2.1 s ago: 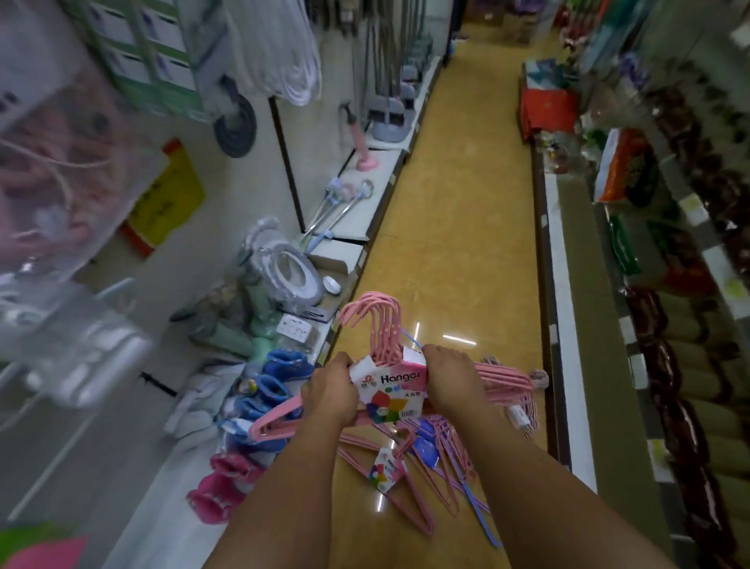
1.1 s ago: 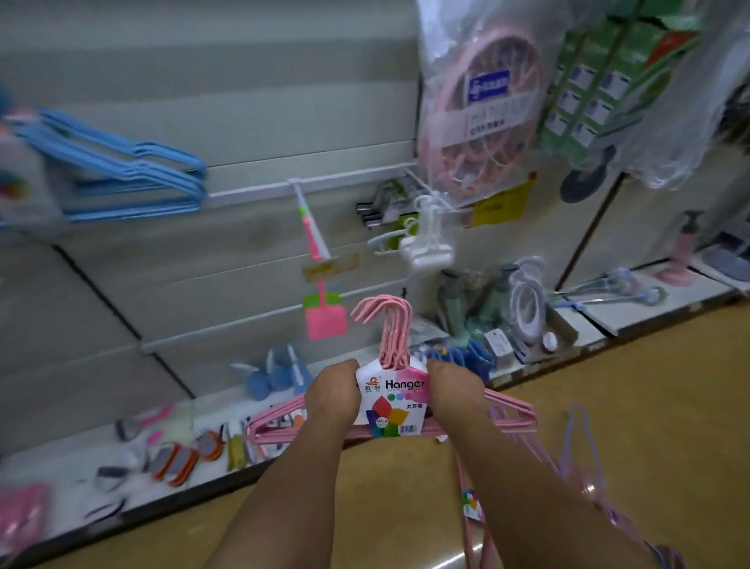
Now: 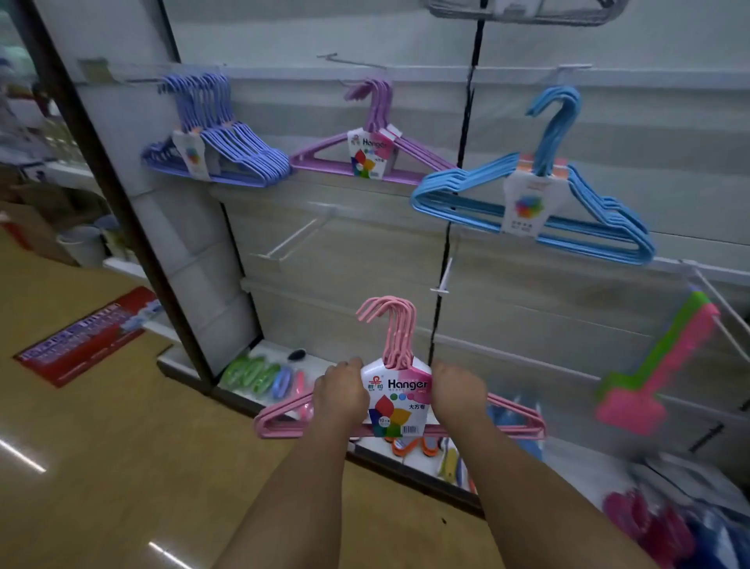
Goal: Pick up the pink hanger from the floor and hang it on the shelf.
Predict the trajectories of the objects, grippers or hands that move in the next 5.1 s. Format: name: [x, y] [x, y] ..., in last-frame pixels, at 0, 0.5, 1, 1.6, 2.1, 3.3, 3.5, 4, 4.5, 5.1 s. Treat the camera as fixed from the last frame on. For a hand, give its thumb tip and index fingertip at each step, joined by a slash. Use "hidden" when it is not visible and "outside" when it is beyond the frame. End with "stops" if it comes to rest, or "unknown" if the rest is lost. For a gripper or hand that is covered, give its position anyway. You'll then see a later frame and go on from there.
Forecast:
pink hanger bundle with paper label: [397, 401] [327, 339] [238, 315] [246, 284] [257, 300] [282, 276] [282, 273] [280, 271] [268, 269] [282, 259]
left hand: [354, 384]/[361, 373] [302, 334]/[308, 326] [241, 313]/[250, 309] [248, 289]/[256, 287] [267, 303]/[280, 296] [284, 279]/[291, 273] [283, 281]/[287, 274] [296, 291]/[297, 278] [298, 258]/[294, 242] [303, 254]/[301, 238]
right hand: [441, 378]/[438, 369] [373, 326]/[373, 321] [302, 312]/[306, 308] [305, 286]/[309, 282] [314, 313]/[319, 311] [326, 301]/[329, 291] [324, 293]/[324, 282] [292, 267]/[313, 255] [295, 255]/[316, 247] [307, 260]/[323, 241]

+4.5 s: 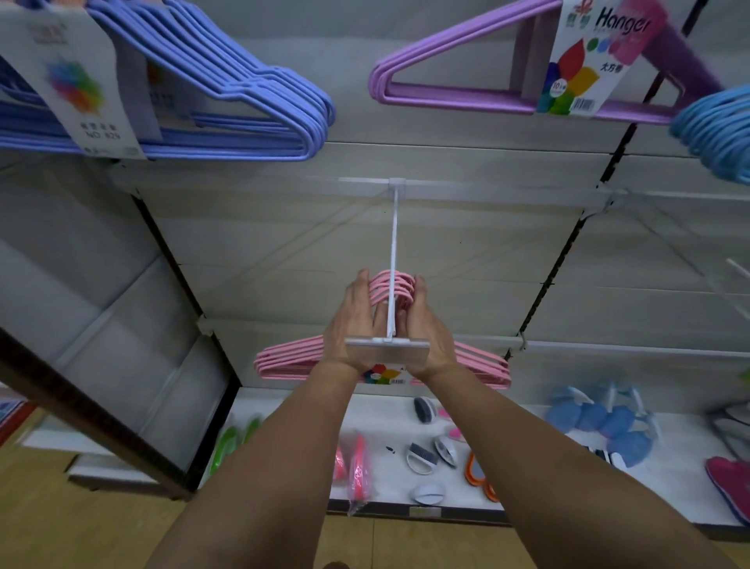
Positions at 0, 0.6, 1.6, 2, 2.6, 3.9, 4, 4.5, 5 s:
pink hanger bundle with paper label: [384, 358] [397, 323] [427, 331] [427, 331] [427, 331] hidden hidden hidden hidden
left hand: [389, 300]/[362, 265] [391, 288]/[369, 254] [459, 365]/[438, 347] [604, 457]/[567, 422] outside outside outside outside outside
right hand: [392, 297]/[418, 270] [399, 297]/[421, 253] [527, 370]/[539, 344] [729, 520]/[743, 509] outside unknown

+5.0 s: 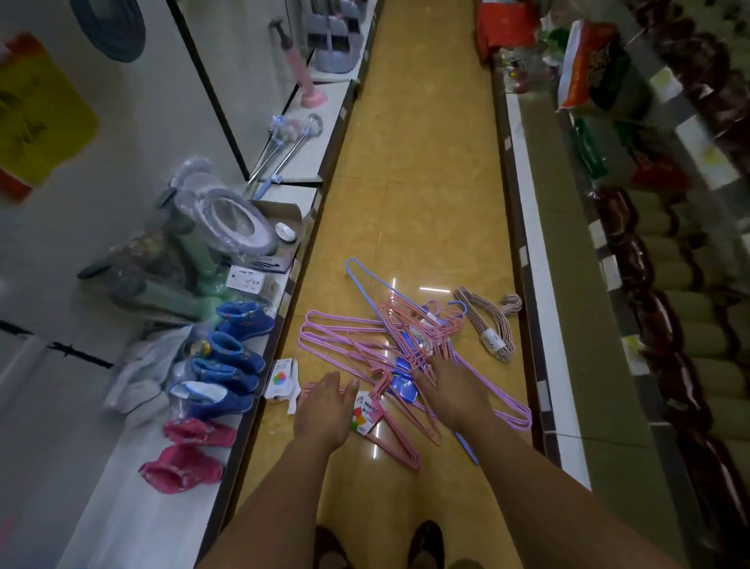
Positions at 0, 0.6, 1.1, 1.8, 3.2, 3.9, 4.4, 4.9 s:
pink hanger bundle with paper label: [364, 412] [364, 412] [368, 411] [369, 408] [317, 335] [195, 530] outside hidden
left hand: [353, 378]/[339, 373] [353, 385]/[342, 381] [357, 403]/[352, 384] [353, 399]/[351, 384] [267, 324]/[280, 305] outside/[96, 533] unknown
right hand: [414, 367]/[424, 353] [386, 386]/[394, 380] [383, 409]/[391, 404] [378, 407]/[380, 401] [361, 319]/[358, 297] [225, 490]/[215, 424] unknown

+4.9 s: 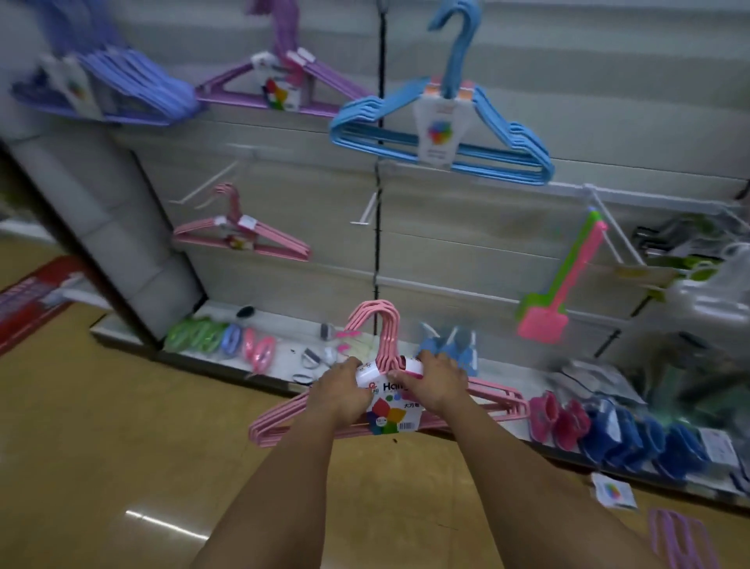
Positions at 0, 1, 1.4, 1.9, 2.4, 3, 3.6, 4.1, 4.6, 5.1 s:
pink hanger bundle with paper label: [391, 400] [267, 312] [225, 291] [217, 279] [231, 249] [214, 236] [224, 229] [232, 222] [233, 223] [216, 214]
left hand: [369, 390]/[362, 363] [255, 291]/[244, 287] [217, 271]/[214, 268] [215, 261]/[217, 260] [226, 235]/[229, 231] [213, 231]/[216, 228] [221, 228]/[229, 219] [231, 221]/[236, 209] [226, 228]/[230, 213] [215, 238]/[215, 245]
right hand: [387, 369]/[415, 364] [258, 287]/[288, 290] [224, 270]/[256, 276] [226, 263]/[253, 273] [235, 233]/[265, 244] [230, 236]/[249, 231] [240, 242]/[251, 215] [240, 224]/[259, 211] [237, 226]/[258, 212] [243, 227]/[267, 222]

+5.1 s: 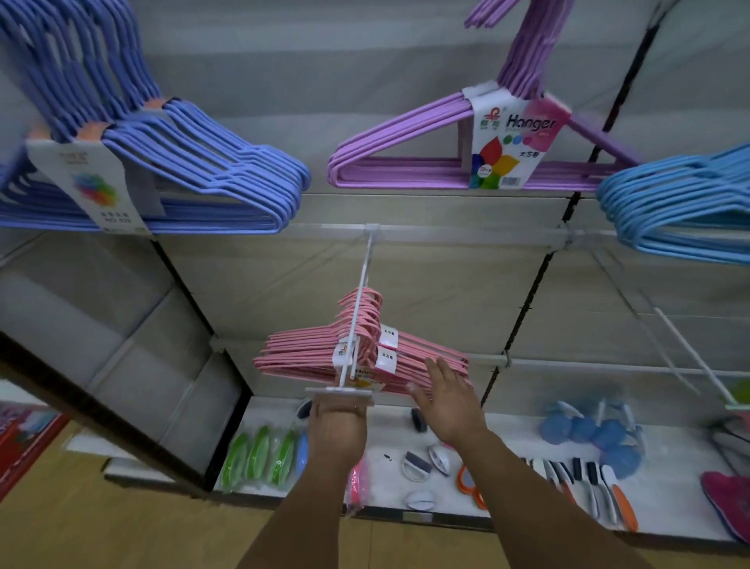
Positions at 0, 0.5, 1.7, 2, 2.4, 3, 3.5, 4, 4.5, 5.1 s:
left hand: [358, 401]/[349, 404] [430, 426]/[418, 398] outside unknown
right hand: [409, 381]/[428, 355] [493, 449]/[515, 428] unknown

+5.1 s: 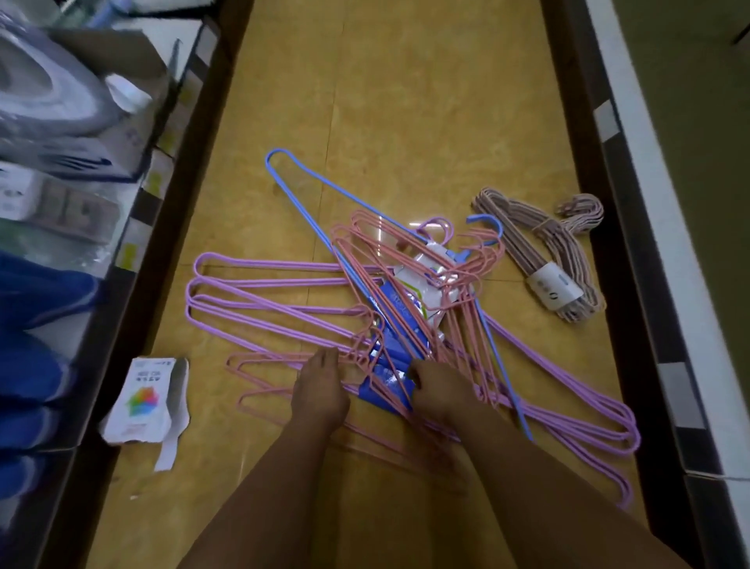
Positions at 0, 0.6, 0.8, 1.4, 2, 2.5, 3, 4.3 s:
bunch of thin salmon-pink hangers: [422, 307] [415, 322] [407, 320] [404, 322] [415, 304] [432, 301] [427, 299] [482, 213]
left hand: [337, 383]/[332, 343] [336, 389]/[334, 369] [331, 374]/[332, 369] [372, 333]/[377, 314] [400, 305]/[403, 294] [430, 310]/[431, 266] [416, 307]/[425, 268] outside
right hand: [415, 386]/[410, 379] [384, 394]/[382, 384] [369, 387]/[372, 390] [408, 365]/[404, 377] [418, 332]/[417, 325] [470, 314]/[480, 304] [452, 327]/[479, 311] outside/[715, 35]

